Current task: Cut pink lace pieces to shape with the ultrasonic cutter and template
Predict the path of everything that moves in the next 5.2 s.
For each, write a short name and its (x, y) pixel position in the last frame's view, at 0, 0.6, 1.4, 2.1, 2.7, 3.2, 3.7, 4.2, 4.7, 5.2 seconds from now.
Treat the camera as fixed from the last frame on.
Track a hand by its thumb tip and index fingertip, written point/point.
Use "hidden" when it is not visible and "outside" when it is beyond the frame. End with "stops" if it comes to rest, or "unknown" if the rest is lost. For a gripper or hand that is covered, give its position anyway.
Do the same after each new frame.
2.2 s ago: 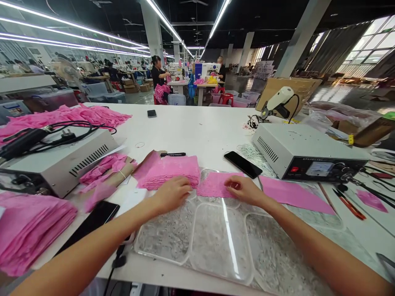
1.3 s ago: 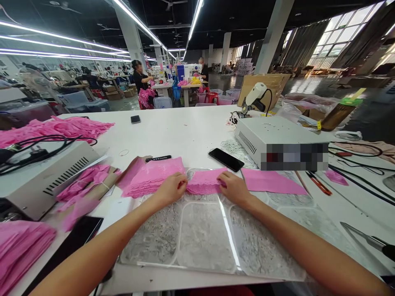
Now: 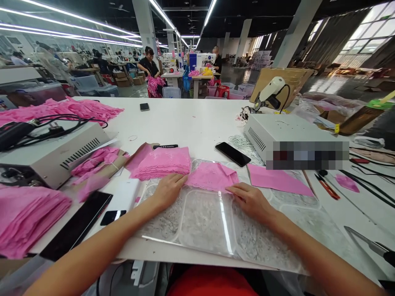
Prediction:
pink lace piece: (209, 179) (199, 207) stops
pink lace piece: hidden (206, 176) (206, 173) (211, 171) (208, 170) (215, 171) (229, 160) (237, 164) (260, 159) (274, 157)
left hand: (177, 184)/(187, 179) (174, 214)/(186, 203) (187, 193)/(192, 191) (185, 187)/(191, 183) (196, 182)/(194, 181) (192, 177)/(191, 180) (191, 178)/(191, 178) (217, 184)/(215, 175) (238, 192)/(235, 181) (244, 189)/(238, 179)
right hand: (234, 192)/(224, 190) (227, 195)/(215, 191) (216, 178)/(214, 178) (202, 182)/(200, 185) (201, 178)/(204, 182) (197, 181)/(198, 179) (239, 141)/(242, 143) (262, 132)/(265, 134) (291, 139)/(295, 141) (312, 139)/(319, 139)

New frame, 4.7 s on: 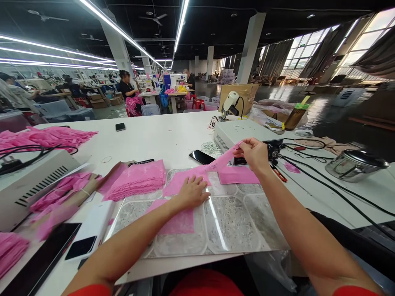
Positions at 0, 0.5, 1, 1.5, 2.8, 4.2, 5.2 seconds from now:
pink lace piece: (220, 162) (229, 158) (236, 161) (234, 167) (234, 220) (236, 223) (236, 223)
plain pink fabric piece: (237, 176) (237, 176) (237, 176) (237, 176) (237, 176) (236, 171) (240, 196)
left hand: (210, 194)/(208, 185) (215, 191)/(210, 182) (234, 195)/(225, 178) (230, 180)/(230, 187) (218, 224)/(221, 215) (229, 174)/(228, 172) (222, 195)/(219, 200)
right hand: (237, 142)/(240, 144) (250, 140)/(254, 140) (245, 144)/(249, 145) (250, 145)/(252, 149) (263, 216)/(263, 213) (243, 177)/(240, 178) (261, 198)/(254, 196)

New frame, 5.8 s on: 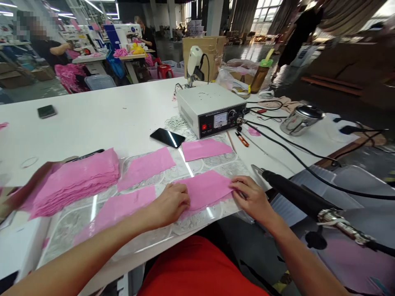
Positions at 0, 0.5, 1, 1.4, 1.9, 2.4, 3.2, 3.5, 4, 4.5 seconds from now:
plain pink fabric piece: (206, 189) (209, 188) (196, 185) (197, 183) (196, 184) (199, 192) (122, 223) (126, 220) (118, 221) (123, 216)
left hand: (185, 204)/(185, 212) (187, 202)/(185, 212) (236, 197)/(231, 192) (229, 187)/(231, 194) (229, 187)/(230, 194) (205, 174)/(204, 179) (94, 234)/(102, 234) (92, 236)/(100, 236) (86, 246)/(88, 240) (112, 245)/(123, 226)
right hand: (236, 188)/(229, 187) (242, 188)/(237, 188) (243, 187)/(238, 188) (243, 188)/(238, 187) (243, 188)/(238, 184) (226, 195)/(227, 189) (158, 202)/(156, 203) (166, 193)/(165, 196) (156, 191)/(154, 193) (155, 218)/(149, 220)

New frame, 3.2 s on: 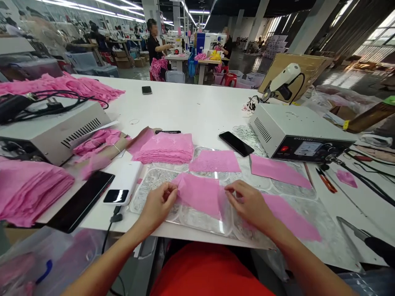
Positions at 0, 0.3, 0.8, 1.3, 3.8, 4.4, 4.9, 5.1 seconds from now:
plain pink fabric piece: (200, 194) (199, 194) (193, 191) (198, 191) (204, 176) stops
black handheld ultrasonic cutter: (380, 249) (380, 249) (380, 249) (380, 249) outside outside outside outside
left hand: (177, 191)/(177, 194) (174, 191)/(175, 194) (166, 196)/(168, 192) (179, 206)/(189, 196) (294, 227)/(313, 230) (298, 228)/(311, 228) stops
right hand: (226, 193)/(223, 193) (228, 189)/(227, 191) (221, 182)/(217, 183) (222, 206)/(216, 204) outside outside outside outside

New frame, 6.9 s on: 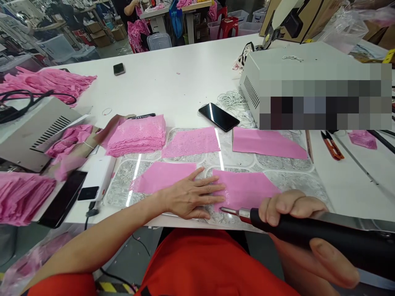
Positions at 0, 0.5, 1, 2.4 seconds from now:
black handheld ultrasonic cutter: (321, 236) (310, 233) (305, 235) (252, 225)
left hand: (210, 220)/(225, 201) (210, 220)/(224, 200) (210, 222)/(224, 201) (173, 210)/(186, 194)
right hand: (316, 241)/(295, 216) (300, 238)/(282, 216) (293, 238)/(280, 222) (239, 222)/(233, 204)

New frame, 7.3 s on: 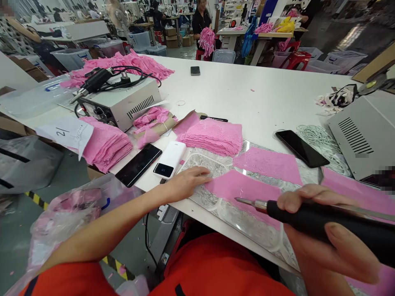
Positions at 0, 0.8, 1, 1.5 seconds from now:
black handheld ultrasonic cutter: (330, 225) (268, 195) stops
left hand: (190, 180)/(211, 180) (186, 185)/(208, 186) stops
right hand: (321, 220)/(314, 202) (245, 188)/(242, 178) stops

